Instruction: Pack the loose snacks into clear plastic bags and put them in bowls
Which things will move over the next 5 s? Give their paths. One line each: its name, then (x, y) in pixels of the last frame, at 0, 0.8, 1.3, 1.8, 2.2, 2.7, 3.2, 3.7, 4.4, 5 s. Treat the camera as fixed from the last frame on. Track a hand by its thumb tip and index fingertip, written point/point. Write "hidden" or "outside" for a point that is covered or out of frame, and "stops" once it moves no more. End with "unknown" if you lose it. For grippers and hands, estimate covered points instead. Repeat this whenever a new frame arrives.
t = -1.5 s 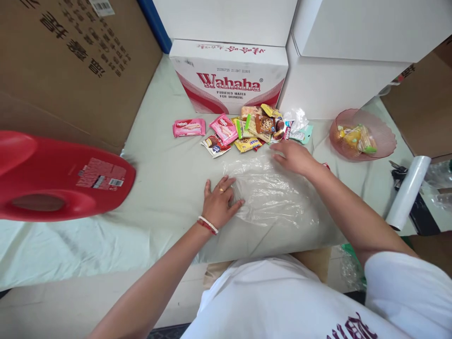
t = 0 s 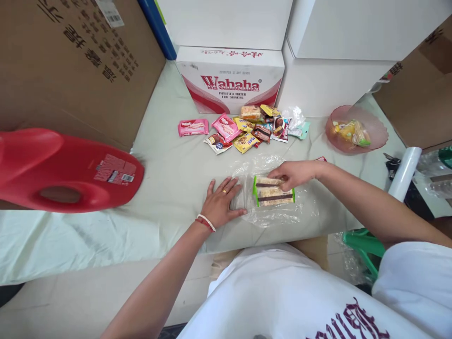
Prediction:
clear plastic bag: (272, 196) (272, 196) (272, 196) (272, 196) (272, 196) (266, 195) (260, 179) (257, 179) (265, 185) (267, 188)
green-edged snack packs: (273, 191) (264, 185) (263, 186) (260, 189) (263, 191) (269, 187) (269, 187) (268, 185) (266, 185) (265, 188)
left hand: (246, 211)/(244, 185) (240, 218)/(238, 182) (246, 208)/(241, 189) (244, 218)/(238, 186) (239, 212)/(234, 186) (236, 225)/(240, 226) (232, 186)/(230, 188) (256, 203)/(271, 191) (248, 198)/(258, 194) (243, 192)/(236, 193)
right hand: (283, 186)/(271, 183) (269, 191)/(265, 181) (273, 192)/(263, 182) (264, 196)/(261, 186) (267, 199)/(259, 182) (305, 219)/(300, 219) (291, 175)/(290, 176) (262, 165)/(258, 156) (271, 196)/(263, 201) (272, 201)/(264, 205)

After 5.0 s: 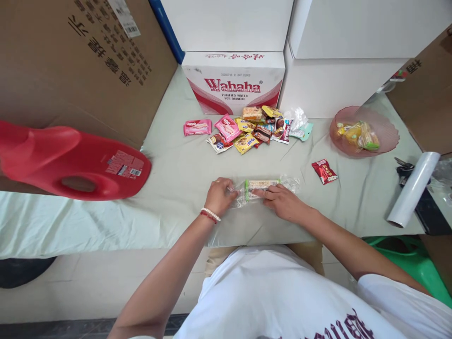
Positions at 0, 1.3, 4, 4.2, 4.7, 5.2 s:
clear plastic bag: (263, 189) (261, 190) (349, 115) (350, 116) (353, 119) (353, 119)
green-edged snack packs: (262, 189) (260, 189) (347, 115) (348, 116) (352, 119) (352, 119)
clear plastic bag: hidden hidden hidden hidden (304, 112) (311, 123)
left hand: (239, 191)/(233, 192) (260, 192)/(255, 188) (211, 224)/(214, 219) (210, 224)/(214, 220) (210, 225)/(214, 221) (221, 219)/(225, 216)
right hand: (267, 203)/(260, 205) (274, 189)/(268, 186) (353, 101)/(362, 101) (338, 91)/(338, 94) (310, 115)/(308, 112) (313, 117)/(313, 118)

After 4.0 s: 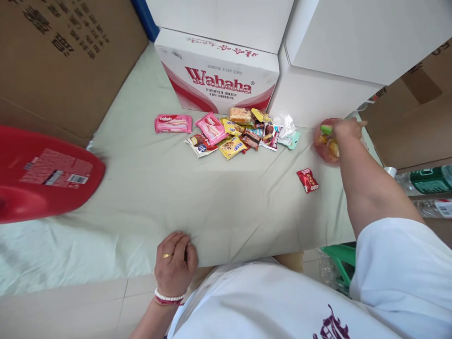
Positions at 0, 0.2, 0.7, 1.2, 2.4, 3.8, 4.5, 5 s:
clear plastic bag: hidden hidden (292, 122) (300, 135) (257, 214) (257, 209) (262, 227) (241, 215)
left hand: (188, 244)/(192, 238) (187, 244)/(193, 239) (187, 246)/(193, 241) (202, 239)/(207, 236) (257, 222)/(247, 214) (224, 206)/(217, 215) (230, 231)/(227, 227) (205, 218)/(201, 212)
right hand: (335, 117)/(342, 117) (324, 106)/(323, 109) (298, 125)/(296, 122) (302, 129)/(301, 129) (264, 218)/(266, 214) (300, 193)/(302, 193) (270, 209)/(271, 210) (283, 191)/(285, 192)

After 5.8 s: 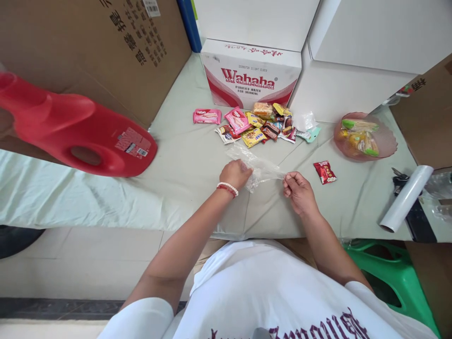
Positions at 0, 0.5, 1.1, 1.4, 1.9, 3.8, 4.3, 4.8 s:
clear plastic bag: (258, 168) (265, 192) (267, 193) (262, 196) stops
brown snack packet: (270, 132) (270, 132) (270, 132) (270, 132) (268, 131) (267, 179) (261, 189) (263, 190)
yellow snack packet: hidden hidden hidden hidden hidden (266, 193) (254, 192) (257, 195)
left hand: (252, 165)/(243, 171) (221, 206)/(214, 198) (239, 202)/(241, 191) (242, 204)/(242, 186) (241, 204)/(239, 185) (243, 207)/(239, 185) (237, 203)/(236, 186) (241, 201)/(249, 186)
right hand: (286, 175)/(288, 179) (292, 174)/(296, 179) (310, 186)/(309, 181) (273, 182)/(269, 170) (271, 140)/(272, 122) (271, 189)/(265, 180) (260, 200)/(262, 180) (266, 199)/(265, 178)

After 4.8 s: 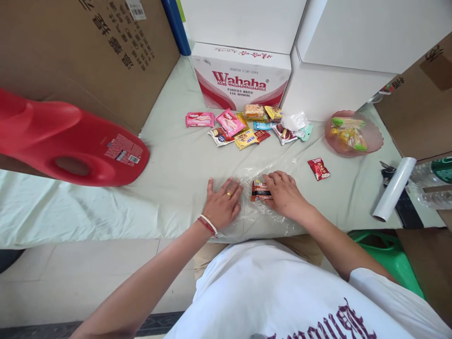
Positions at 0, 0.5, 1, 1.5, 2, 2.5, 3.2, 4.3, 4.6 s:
clear plastic bag: (265, 200) (265, 200) (265, 200) (265, 200) (266, 189) (264, 182) (259, 178) (253, 182) (266, 187)
left hand: (239, 202)/(247, 187) (243, 203)/(241, 183) (236, 202)/(234, 182) (229, 224)/(237, 197) (230, 202)/(234, 204) (238, 210)/(241, 212) (241, 210)/(253, 208) (265, 198)/(273, 188) (251, 201)/(263, 200)
right hand: (264, 199)/(262, 178) (262, 199)/(264, 183) (263, 199)/(259, 180) (293, 220)/(287, 221) (292, 185)/(293, 192) (290, 181)/(294, 190) (286, 180)/(296, 189) (271, 181)/(265, 183) (274, 198)/(258, 192)

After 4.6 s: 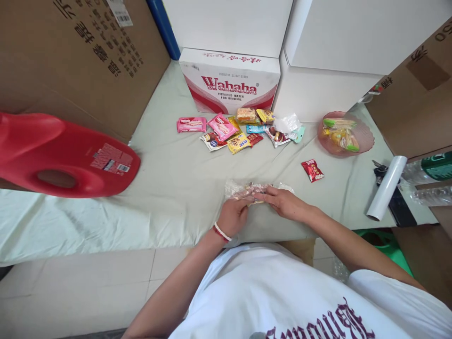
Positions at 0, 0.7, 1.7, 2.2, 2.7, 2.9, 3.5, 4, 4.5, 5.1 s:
clear plastic bag: (257, 193) (258, 194) (266, 194) (359, 144) (340, 138) stops
brown snack packet: (257, 194) (253, 195) (265, 195) (363, 146) hidden hidden hidden hidden hidden hidden
yellow snack packet: hidden hidden hidden (357, 144) (349, 142) (346, 140) (338, 137) stops
clear plastic bag: hidden hidden hidden hidden hidden hidden (280, 122) (256, 189) (266, 195) (266, 196)
left hand: (244, 206)/(257, 204) (247, 195)/(245, 199) (262, 200)/(265, 179) (219, 217)/(217, 201) (208, 222)/(214, 213) (207, 222)/(213, 214) (208, 224)/(214, 216) (253, 197)/(251, 196) (260, 201)/(256, 200) (260, 199)/(254, 200)
right hand: (268, 202)/(251, 197) (260, 204)/(250, 207) (269, 189)/(261, 190) (349, 149)/(363, 138) unknown

